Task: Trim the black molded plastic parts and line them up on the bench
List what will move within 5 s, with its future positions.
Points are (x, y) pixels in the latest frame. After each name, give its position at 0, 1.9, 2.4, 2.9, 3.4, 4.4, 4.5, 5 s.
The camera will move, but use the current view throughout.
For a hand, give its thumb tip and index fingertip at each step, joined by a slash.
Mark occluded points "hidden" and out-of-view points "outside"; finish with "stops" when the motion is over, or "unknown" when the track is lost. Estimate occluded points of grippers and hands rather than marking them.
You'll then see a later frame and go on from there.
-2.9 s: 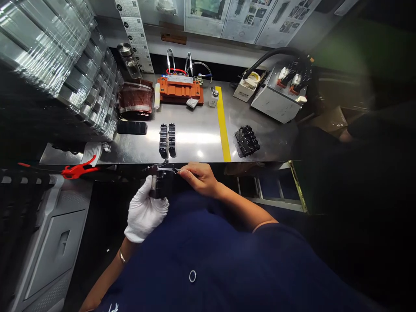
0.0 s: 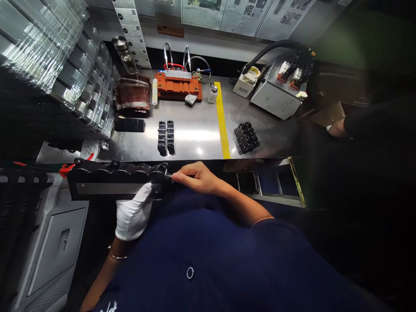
black molded plastic part: (120, 181) (137, 176) (155, 174) (155, 174) (163, 176) (174, 175) (172, 166) (167, 191)
slim metal trimming knife: (171, 177) (200, 174) (204, 169) (205, 169) (208, 160) (200, 176) (200, 169) hidden
left hand: (153, 186)/(149, 181) (162, 191)/(159, 181) (166, 178)/(171, 171) (166, 178)/(170, 172) (169, 176)/(172, 176) (162, 172)/(170, 173) (162, 174)/(163, 172) (159, 175)/(160, 182)
right hand: (169, 177)/(180, 187) (177, 185)/(187, 187) (181, 184)/(195, 182) (184, 189)/(198, 187) (182, 199)/(193, 179) (181, 185)/(172, 166) (176, 178)/(173, 155) (177, 170)/(174, 171)

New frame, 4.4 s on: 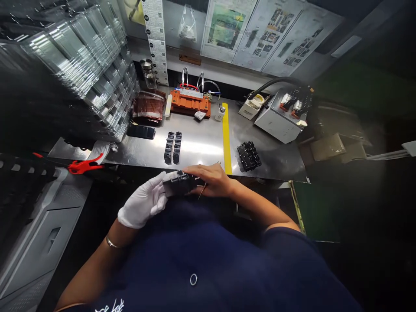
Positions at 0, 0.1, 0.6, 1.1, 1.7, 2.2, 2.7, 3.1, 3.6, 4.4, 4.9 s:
black molded plastic part: (180, 183) (180, 174) (173, 197) (178, 202) (174, 198) (172, 197) (173, 198) (174, 199) (175, 199) (171, 193) (172, 190)
slim metal trimming knife: (205, 186) (205, 180) hidden hidden (181, 185) (181, 185) (183, 188) (183, 190) (188, 194) (184, 183) (185, 180)
left hand: (170, 178)/(177, 181) (170, 180)/(171, 179) (169, 181)/(167, 188) (173, 186)/(169, 193) (168, 183)/(165, 189) (167, 181)/(165, 187) (168, 181)/(164, 187) (170, 183)/(165, 189) (172, 183)/(165, 191) (167, 174)/(164, 187) (170, 170)/(166, 184)
right hand: (186, 193)/(180, 174) (182, 186)/(182, 164) (184, 179)/(180, 179) (184, 175)/(182, 178) (183, 183)/(184, 192) (185, 183)/(187, 192) (187, 187)/(190, 195) (186, 189)/(196, 197) (182, 213)/(200, 199) (179, 196)/(191, 189) (180, 192)/(190, 183)

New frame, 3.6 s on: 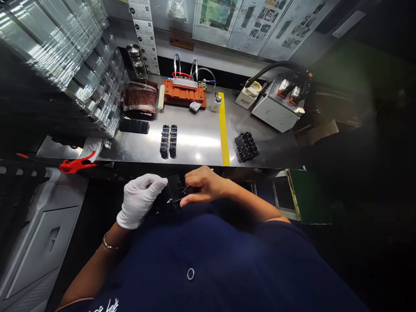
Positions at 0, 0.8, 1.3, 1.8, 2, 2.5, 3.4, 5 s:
black molded plastic part: (173, 194) (168, 188) (169, 185) (171, 184) (169, 182) (167, 188) (167, 184) (175, 169)
slim metal trimming knife: (186, 188) (182, 178) (182, 175) (183, 180) (182, 164) (181, 166) (176, 177) (186, 166)
left hand: (168, 178)/(162, 186) (162, 169)/(161, 182) (165, 165)/(163, 180) (165, 164)/(163, 179) (166, 160)/(166, 173) (165, 161)/(168, 172) (161, 163)/(165, 174) (160, 164)/(162, 162)
right hand: (180, 208)/(199, 192) (176, 191)/(189, 183) (178, 187)/(188, 177) (186, 189)/(194, 190) (186, 168)/(185, 172) (182, 168)/(183, 167) (182, 175)/(182, 181) (177, 171)/(181, 159)

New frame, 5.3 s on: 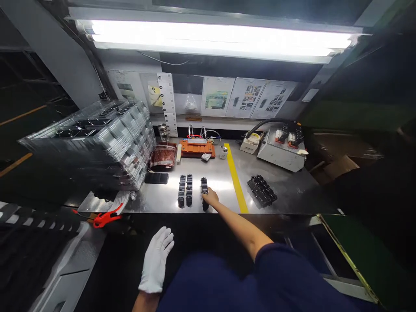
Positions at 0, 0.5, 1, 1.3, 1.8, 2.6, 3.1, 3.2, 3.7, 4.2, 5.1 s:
black molded plastic part: (205, 192) (194, 189) stops
black molded plastic part: (260, 192) (260, 192) (259, 193) (219, 201) (195, 234) (194, 242) (194, 243) (194, 244) (192, 246) stops
slim metal trimming knife: (223, 201) (249, 181) (244, 213) (240, 241) (226, 231) (220, 213) (226, 213) (225, 214) (223, 218) (223, 218) (226, 219)
right hand: (200, 190)/(202, 189) (243, 182)/(247, 182) (257, 200)/(261, 201) (227, 212)/(227, 218) (217, 213)/(215, 219) (206, 209)/(210, 213) (206, 210)/(210, 214) (206, 212)/(209, 215) (203, 214)/(209, 219) (207, 219)/(212, 223) (206, 230)/(213, 231)

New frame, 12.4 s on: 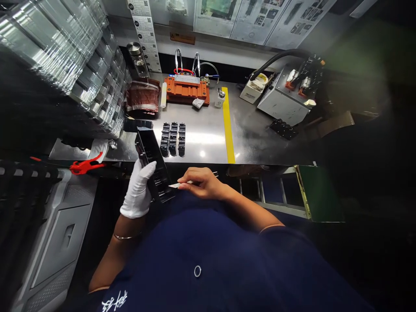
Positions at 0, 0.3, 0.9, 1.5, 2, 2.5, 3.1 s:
black molded plastic part: (155, 165) (163, 174) (156, 189) (159, 208) (159, 203) (163, 199) (164, 195)
slim metal trimming knife: (185, 183) (186, 166) (197, 148) (209, 161) (197, 155) (200, 168) (199, 167)
left hand: (155, 161)/(157, 156) (169, 169)/(168, 159) (160, 182)/(169, 179) (165, 199)/(174, 204) (163, 190)/(175, 199) (169, 189)/(175, 185) (169, 179)/(176, 177)
right hand: (178, 188)/(179, 186) (179, 168)/(180, 168) (190, 149)/(189, 150) (194, 176)/(194, 175) (189, 153)/(186, 158) (182, 164)/(192, 175) (187, 162)/(191, 173)

